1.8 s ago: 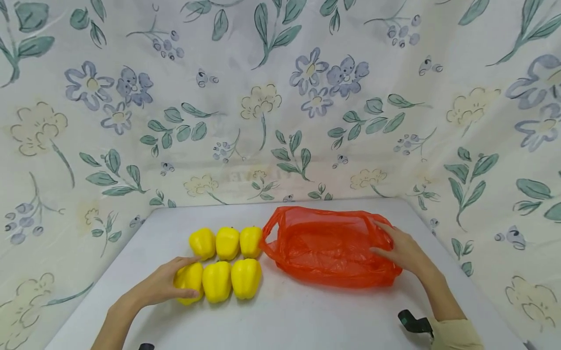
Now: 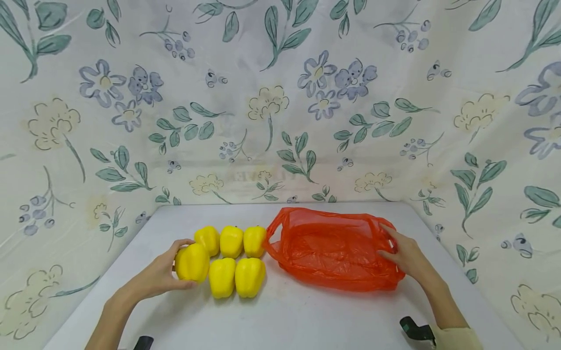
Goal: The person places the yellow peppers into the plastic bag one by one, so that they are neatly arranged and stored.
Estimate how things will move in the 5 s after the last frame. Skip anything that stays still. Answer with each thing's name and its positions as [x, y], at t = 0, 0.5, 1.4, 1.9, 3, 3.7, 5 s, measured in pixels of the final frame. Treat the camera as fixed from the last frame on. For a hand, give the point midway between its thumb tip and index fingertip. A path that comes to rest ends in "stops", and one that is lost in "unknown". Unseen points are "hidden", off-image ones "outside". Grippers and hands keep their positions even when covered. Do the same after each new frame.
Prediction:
yellow bell pepper: [192, 263] [202, 250] [266, 236] [298, 240] [340, 243] [351, 240] [359, 238]
left hand: [190, 262] [202, 249] [265, 236] [297, 240] [338, 243] [350, 240] [357, 235]

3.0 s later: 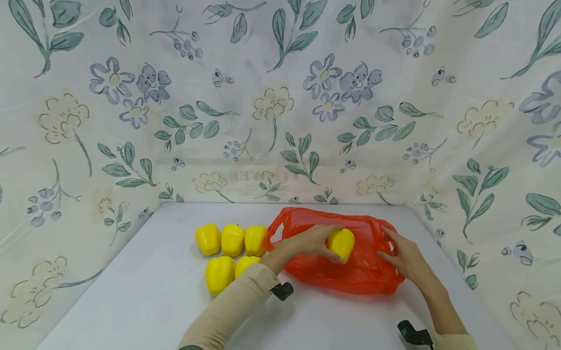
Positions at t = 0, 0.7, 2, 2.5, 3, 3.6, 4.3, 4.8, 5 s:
yellow bell pepper: [341, 244] [352, 241] [360, 240] stops
left hand: [339, 244] [350, 241] [358, 237] [359, 238] [354, 238] [346, 247] [273, 252] [229, 261] [218, 266]

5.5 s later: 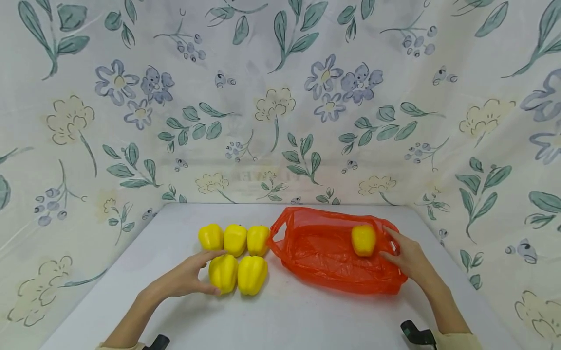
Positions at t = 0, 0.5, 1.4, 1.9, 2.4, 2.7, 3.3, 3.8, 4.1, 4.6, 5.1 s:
yellow bell pepper: [223, 274] [223, 274] [218, 263] [223, 249] [251, 241] [276, 240] [307, 234] [318, 233] [320, 234] [328, 233] [333, 233]
left hand: [218, 273] [217, 274] [212, 263] [217, 250] [245, 243] [268, 240] [301, 234] [312, 233] [315, 233] [323, 232] [328, 233]

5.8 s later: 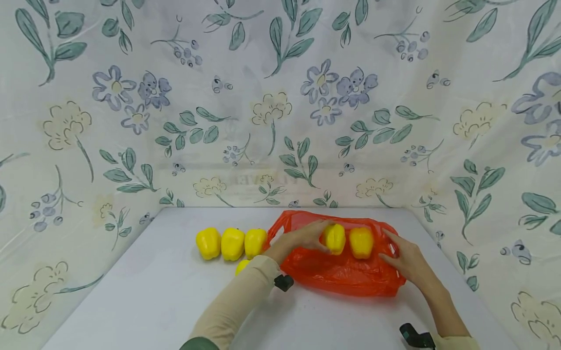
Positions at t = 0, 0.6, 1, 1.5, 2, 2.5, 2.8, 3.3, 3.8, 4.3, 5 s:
left hand: [329, 238] [334, 239] [331, 238] [332, 238] [331, 237] [328, 237] [316, 239] [278, 246] [249, 258] [241, 268] [243, 275]

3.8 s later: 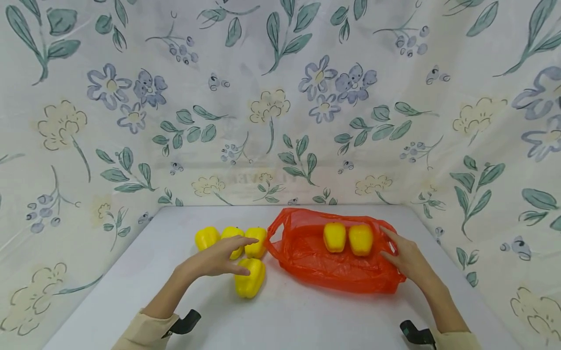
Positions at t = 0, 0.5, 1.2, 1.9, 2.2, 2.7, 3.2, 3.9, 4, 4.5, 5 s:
yellow bell pepper: [250, 278] [250, 278] [247, 277] [247, 273] [252, 267] [267, 253] [287, 241] [305, 236] [306, 235] stops
left hand: [248, 257] [240, 267] [243, 274] [242, 271] [245, 263] [263, 247] [282, 237] [302, 233] [303, 233] stops

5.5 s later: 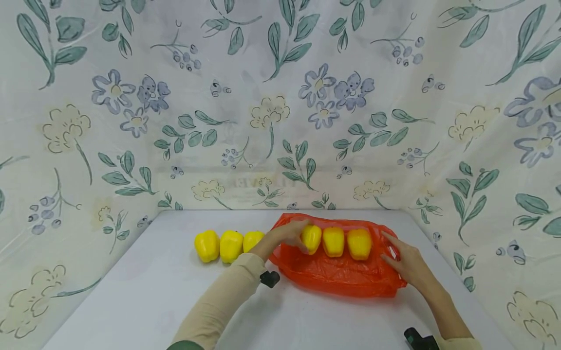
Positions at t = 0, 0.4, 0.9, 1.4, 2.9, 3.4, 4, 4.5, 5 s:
left hand: [307, 237] [306, 236] [306, 235] [306, 235] [217, 228] [203, 235] [205, 244] [203, 244] [200, 237]

